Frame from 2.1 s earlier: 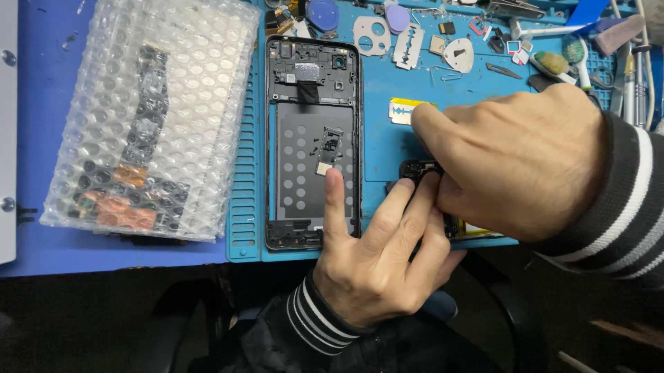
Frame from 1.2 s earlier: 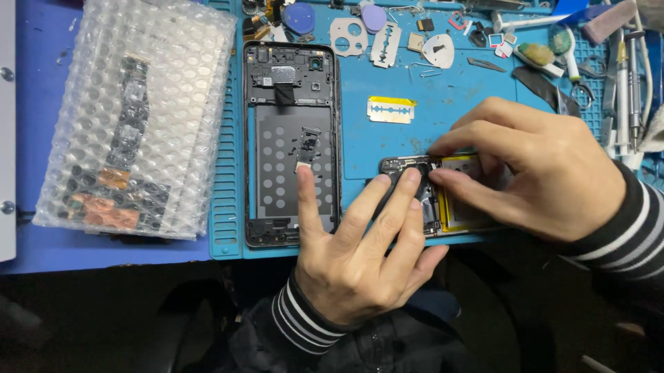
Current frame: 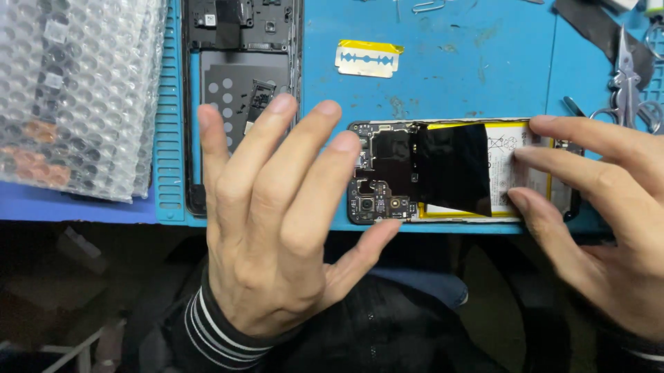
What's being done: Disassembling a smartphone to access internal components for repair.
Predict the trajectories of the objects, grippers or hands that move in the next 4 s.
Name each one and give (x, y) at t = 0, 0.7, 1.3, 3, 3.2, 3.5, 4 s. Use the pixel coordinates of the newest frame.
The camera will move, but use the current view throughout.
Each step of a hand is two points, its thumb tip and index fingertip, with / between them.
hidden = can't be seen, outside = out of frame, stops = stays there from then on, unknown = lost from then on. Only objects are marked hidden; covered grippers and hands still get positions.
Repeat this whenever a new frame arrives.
opened smartphone with yellow-edged battery: (464, 171) (488, 182) (486, 177) (471, 169) (459, 159) (432, 147) (431, 141)
black curved tweezers: hidden outside outside outside (614, 119) (556, 135) (510, 155)
left hand: (401, 202)/(348, 144) (468, 231)/(455, 195) (447, 214)/(447, 194) (465, 202)/(440, 128) (449, 187)/(425, 137) (432, 177)/(415, 126) (424, 166)/(417, 138)
right hand: (520, 198)/(532, 149) outside outside outside/(651, 137) (618, 130)/(581, 131) (537, 160)/(561, 125) (500, 173)/(507, 144)

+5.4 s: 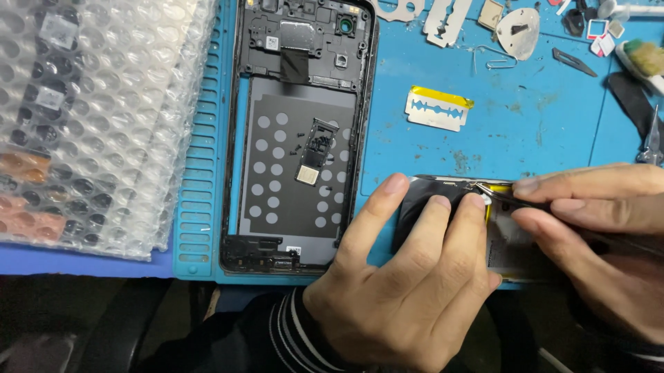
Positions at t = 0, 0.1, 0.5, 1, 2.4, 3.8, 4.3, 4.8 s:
opened smartphone with yellow-edged battery: (503, 232) (505, 234) (509, 235) (512, 234) (606, 281) (504, 226) (511, 226) (528, 241)
black curved tweezers: (581, 230) (583, 232) (582, 238) (591, 226) outside (603, 218) (597, 231) (621, 231)
left hand: (501, 255)/(490, 215) (499, 256)/(488, 216) (501, 259)/(488, 217) (502, 255)/(490, 221) (512, 286)/(516, 249) outside (426, 349)/(438, 354) (470, 278)/(482, 188)
right hand: (530, 230)/(565, 193) (527, 230)/(571, 195) (523, 232)/(565, 199) (530, 233)/(561, 199) (622, 244)/(607, 214) (546, 212)/(578, 126) (538, 217)/(558, 151) (557, 224)/(580, 162)

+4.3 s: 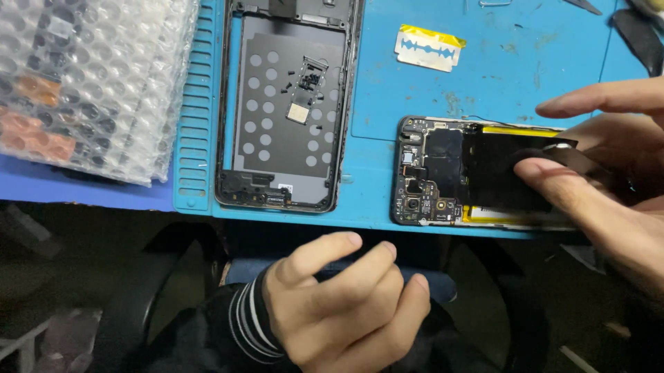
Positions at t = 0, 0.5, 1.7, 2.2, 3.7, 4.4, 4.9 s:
opened smartphone with yellow-edged battery: (503, 174) (513, 175) (565, 205) (606, 211) (522, 186) (520, 157) (508, 155)
black curved tweezers: (581, 161) (602, 156) outside outside outside stops
left hand: (414, 283)/(425, 285) (464, 229)/(458, 104) outside/(662, 320) (544, 230)/(548, 193) (478, 197)/(473, 175) (459, 256)/(473, 169) (461, 214)/(451, 191)
right hand: (533, 171)/(551, 103) (552, 176)/(573, 111) outside outside (511, 224)/(515, 207) (497, 195)/(554, 215) (532, 172)/(556, 213)

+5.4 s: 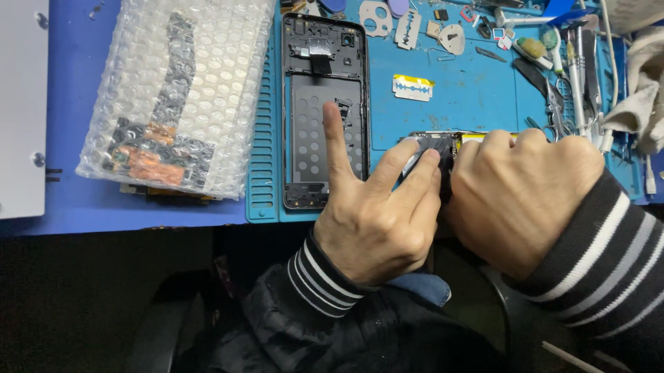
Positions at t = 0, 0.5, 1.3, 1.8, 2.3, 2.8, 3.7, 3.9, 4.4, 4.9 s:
opened smartphone with yellow-edged battery: (456, 150) (491, 159) (514, 154) (486, 168) (483, 172) (473, 165) (503, 172) (503, 172) (568, 187) (565, 202)
left hand: (444, 186)/(437, 165) (453, 176)/(449, 165) (436, 184)/(457, 154) (474, 231)/(473, 242) (440, 178)/(408, 149) (466, 166)/(416, 123) (556, 214)/(518, 120) (574, 182)/(633, 134) (571, 223)/(642, 118) outside
right hand: (473, 155)/(511, 179) (503, 209)/(472, 174) (495, 199)/(480, 180) (533, 200)/(507, 172) (492, 190)/(494, 169) (502, 182)/(496, 160) (570, 184)/(556, 193) (642, 214)/(623, 225) (645, 212)/(658, 186) (632, 215)/(623, 190)

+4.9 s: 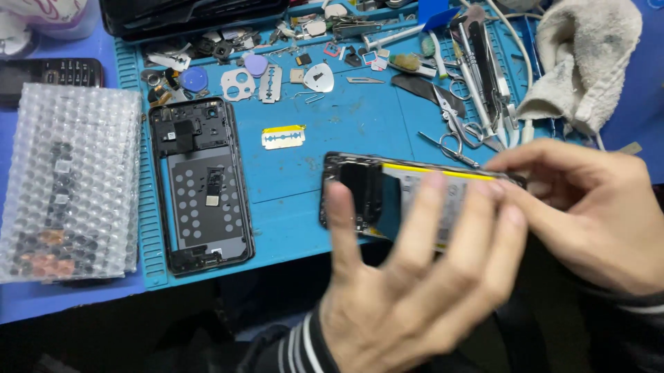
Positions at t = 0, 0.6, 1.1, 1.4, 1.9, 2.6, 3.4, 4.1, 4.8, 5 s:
opened smartphone with yellow-edged battery: (415, 205) (360, 248) (337, 279) (335, 276) (351, 280) (352, 282) (349, 287) stops
metal pry spudger: (465, 159) (465, 159) (487, 166) (512, 188) (495, 223) (484, 238) (482, 239) (493, 267) (486, 241) (477, 244)
left hand: (485, 224)/(514, 199) (419, 310)/(444, 305) (347, 368)/outside (331, 359)/outside (341, 338)/outside (335, 325)/(342, 360) (335, 341)/(354, 349) (331, 347)/outside (345, 341)/(363, 340) (333, 330)/(333, 355)
right hand: (501, 201)/(489, 177) (479, 284)/(473, 260) (502, 185)/(508, 173) (502, 206)/(516, 159) (465, 228)/(486, 208) (456, 245)/(482, 229) (461, 245)/(481, 225) (489, 266)/(448, 257) (463, 251)/(482, 231) (453, 260)/(475, 240)

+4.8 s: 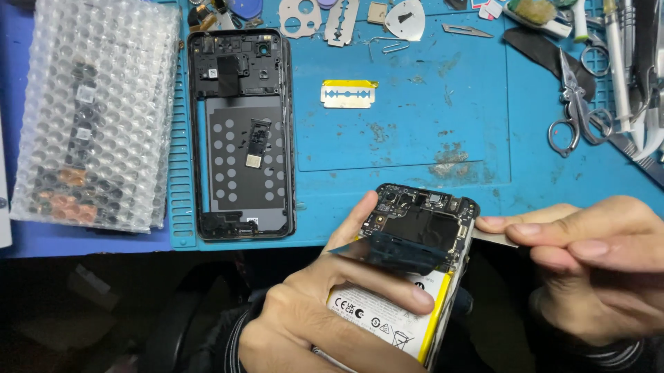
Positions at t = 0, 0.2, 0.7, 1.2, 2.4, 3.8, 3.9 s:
opened smartphone with yellow-edged battery: (399, 280) (397, 279) (395, 279) (401, 272) (436, 251) (438, 245) (436, 245)
metal pry spudger: (602, 261) (594, 266) (595, 263) (599, 261) (615, 227) (574, 218) (573, 216)
left hand: (390, 354)/(412, 356) (375, 334)/(370, 358) (362, 360)/outside (385, 369)/outside (501, 301)/(507, 287) (493, 291)/(501, 293) (493, 293)/(502, 296)
right hand: (553, 260)/(592, 242) (538, 271)/(584, 256) (534, 261)/(581, 251) (524, 253)/(540, 236) (586, 237)/(594, 216) (533, 212)/(557, 205) (530, 211)/(553, 203)

